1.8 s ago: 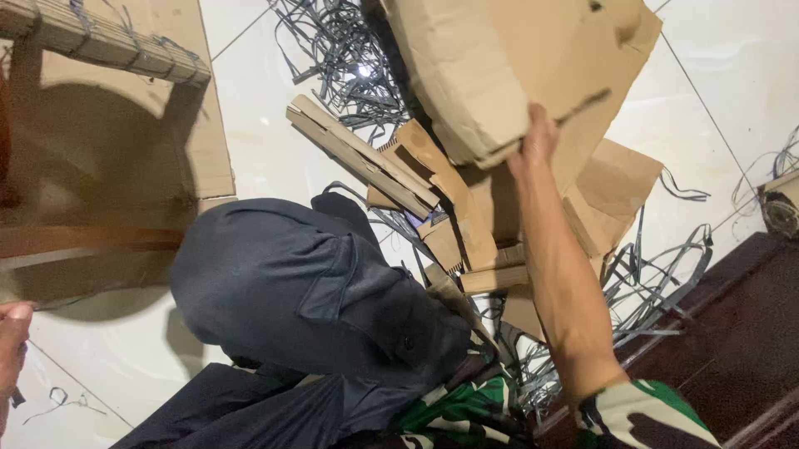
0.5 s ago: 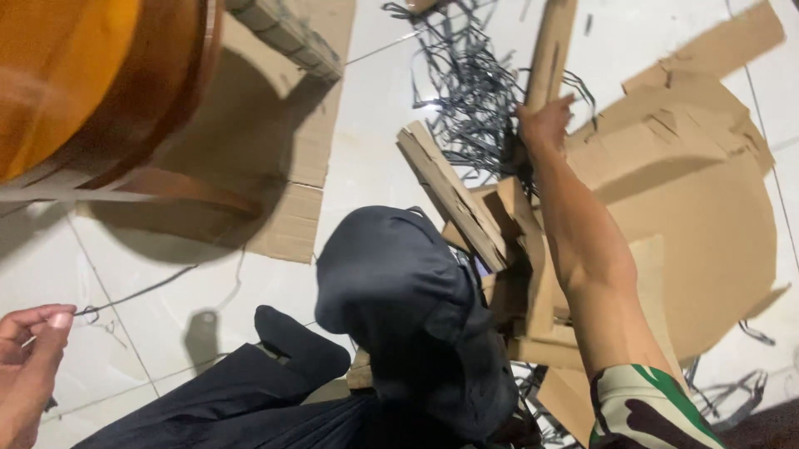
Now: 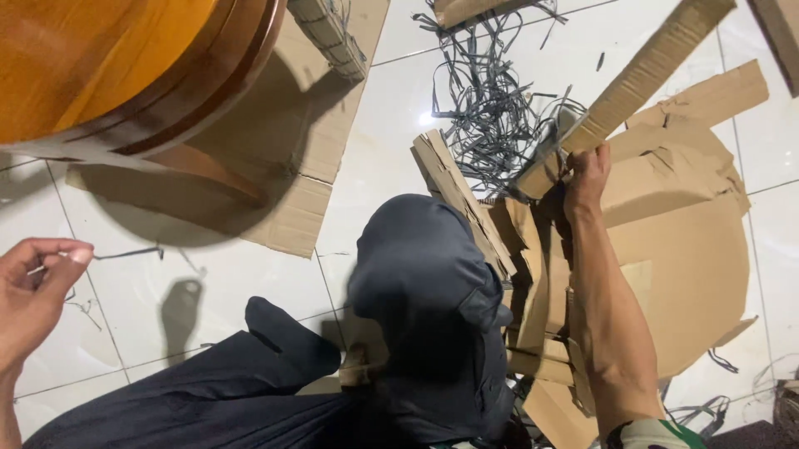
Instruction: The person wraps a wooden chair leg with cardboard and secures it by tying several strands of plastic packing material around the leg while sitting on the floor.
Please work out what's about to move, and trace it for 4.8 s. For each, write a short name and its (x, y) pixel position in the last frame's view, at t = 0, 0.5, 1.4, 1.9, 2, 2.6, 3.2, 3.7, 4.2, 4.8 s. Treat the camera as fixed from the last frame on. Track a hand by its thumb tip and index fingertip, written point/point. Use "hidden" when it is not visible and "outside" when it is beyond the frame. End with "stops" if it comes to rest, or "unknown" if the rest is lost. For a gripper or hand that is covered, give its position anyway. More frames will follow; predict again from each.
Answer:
folded cardboard sleeve: (621, 97) (680, 111) (302, 230) (198, 215) (207, 212) (213, 225) (214, 226) (205, 224) (205, 235) (231, 224)
dark plastic strand: (115, 254) (17, 273) hidden hidden hidden hidden hidden hidden hidden hidden
left hand: (80, 255)/(82, 251) (59, 269)/(53, 261) (264, 257)/(244, 209) (214, 240)/(216, 198) (242, 222)/(239, 212) (218, 211)/(204, 172) (226, 239)/(217, 201) (223, 228)/(209, 185) (224, 224)/(207, 179) (212, 204)/(171, 178)
right hand: (584, 156)/(582, 152) (613, 127)/(661, 118) (227, 253)/(240, 217) (175, 233)/(169, 170) (189, 233)/(179, 189) (194, 208)/(215, 182) (190, 229)/(173, 185) (203, 210)/(193, 189) (211, 208)/(216, 204) (221, 176)/(225, 170)

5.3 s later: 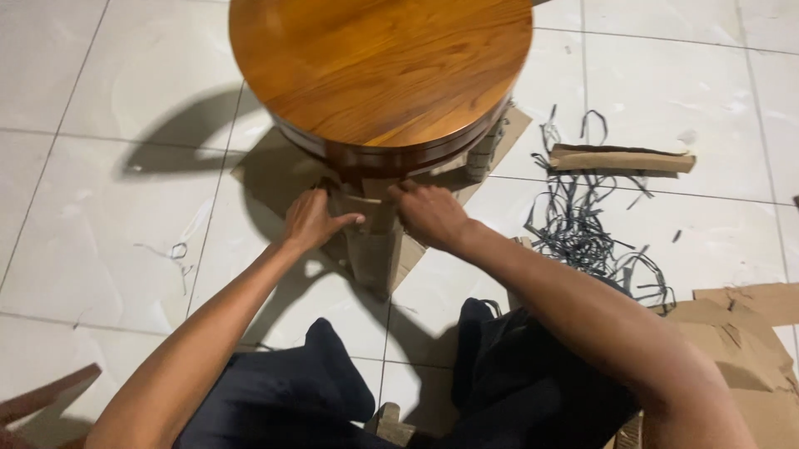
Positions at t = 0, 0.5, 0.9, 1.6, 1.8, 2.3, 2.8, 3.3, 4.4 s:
folded cardboard sleeve: (371, 237) (367, 212) (366, 212) (366, 211) (366, 212) (367, 212) (363, 212) (368, 210) (369, 209)
left hand: (357, 220)/(322, 216) (342, 207)/(319, 201) (339, 204)/(322, 201) (337, 202)/(325, 213) (348, 199)/(335, 210) (362, 208)/(336, 220) (364, 207)/(338, 221) (360, 210)/(340, 208) (377, 202)/(355, 211)
right hand: (405, 208)/(399, 203) (407, 200)/(396, 195) (395, 216)/(379, 195) (382, 230)/(392, 219) (377, 216)/(389, 227) (360, 202)/(378, 194) (359, 209)/(378, 180) (370, 212)/(372, 196) (376, 207)/(381, 202)

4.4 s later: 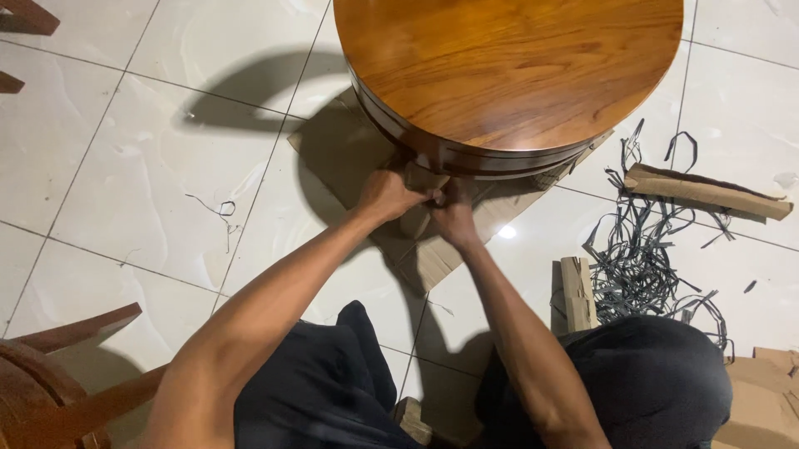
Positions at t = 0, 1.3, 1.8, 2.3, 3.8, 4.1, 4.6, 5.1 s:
folded cardboard sleeve: (419, 200) (419, 212) (423, 212) (428, 203) (424, 213) (428, 217) (427, 212) (432, 209)
left hand: (430, 195)/(404, 199) (445, 194)/(433, 175) (435, 198)/(415, 193) (438, 210)/(412, 186) (442, 204)/(421, 186) (427, 207)/(412, 199) (418, 214)/(391, 209) (424, 200)/(417, 200)
right hand: (427, 199)/(433, 195) (428, 213)/(421, 208) (412, 208)/(415, 210) (433, 204)/(437, 205) (452, 209)/(448, 209) (427, 209)/(434, 199) (449, 206)/(461, 188) (448, 210)/(434, 225)

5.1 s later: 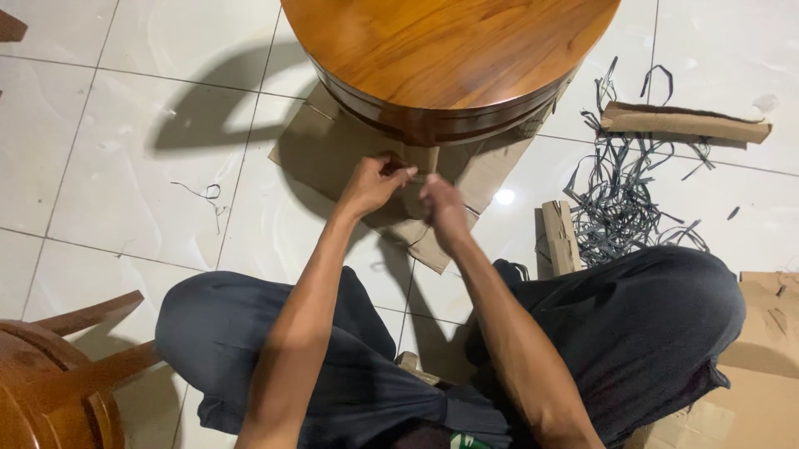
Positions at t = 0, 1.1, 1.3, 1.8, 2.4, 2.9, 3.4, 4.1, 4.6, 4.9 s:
dark plastic strand: (409, 175) (449, 202) (452, 203) (454, 204) (408, 177) (414, 183) (413, 194) (413, 188) (413, 185) (417, 183)
left hand: (412, 170)/(405, 171) (420, 174)/(411, 178) (395, 151)/(390, 158) (393, 139)/(392, 141) (393, 169)/(396, 171) (409, 184)/(410, 184) (425, 198)/(425, 201) (399, 182)/(411, 160) (408, 180)/(404, 185) (410, 173)/(413, 193)
right hand: (435, 177)/(424, 193) (418, 170)/(417, 158) (416, 167)/(416, 159) (420, 172)/(418, 162) (442, 172)/(436, 170) (427, 181)/(419, 174) (417, 182)/(414, 169) (418, 181)/(406, 182) (417, 182)/(412, 181) (421, 184)/(416, 184)

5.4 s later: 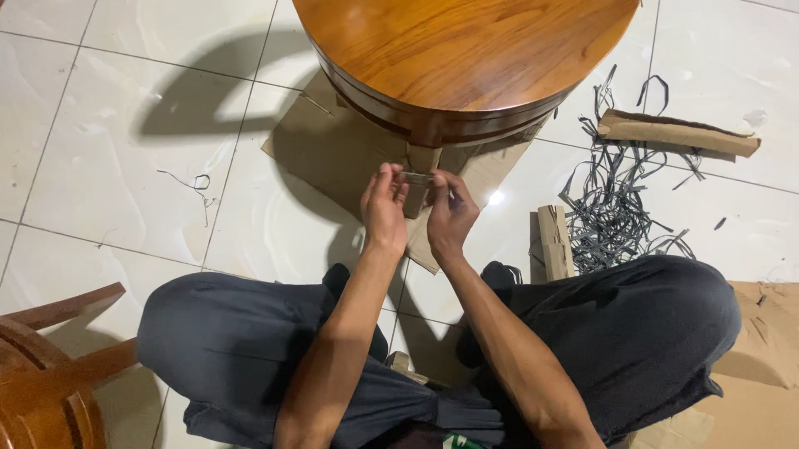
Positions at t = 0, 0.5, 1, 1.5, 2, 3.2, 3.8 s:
dark plastic strand: (416, 176) (415, 164) (424, 160) (433, 164) (429, 172) stops
left hand: (385, 165)/(392, 168) (354, 147)/(357, 161) (401, 166)/(403, 172) (423, 170)/(415, 183) (421, 175)/(417, 180) stops
right hand: (441, 174)/(432, 174) (481, 160)/(463, 161) (464, 140)/(465, 139) (464, 148)/(462, 138) (444, 172)/(443, 182) (428, 182)/(435, 186) (435, 174)/(437, 173)

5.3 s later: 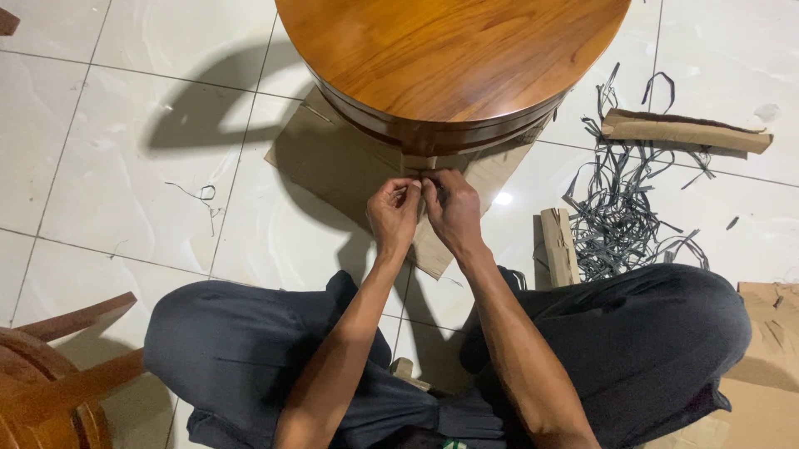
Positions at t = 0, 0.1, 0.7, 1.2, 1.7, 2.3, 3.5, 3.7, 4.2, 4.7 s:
dark plastic strand: hidden hidden hidden hidden hidden hidden hidden (569, 169) (574, 175) (514, 202)
left hand: (416, 187)/(418, 184) (412, 186)/(421, 187) (419, 186)/(418, 180) (423, 184)/(415, 178) (419, 185)/(414, 184) (399, 183)/(388, 181) (406, 193)/(389, 186) (405, 200)/(391, 192) (400, 201)/(383, 196) (394, 203)/(382, 198)
right hand: (424, 184)/(426, 181) (419, 188)/(427, 181) (429, 180)/(429, 188) (425, 183)/(432, 191) (429, 180)/(430, 180) (462, 169)/(466, 170) (524, 176)/(522, 171) (546, 186)/(546, 182) (556, 196)/(565, 191) (468, 189)/(467, 179)

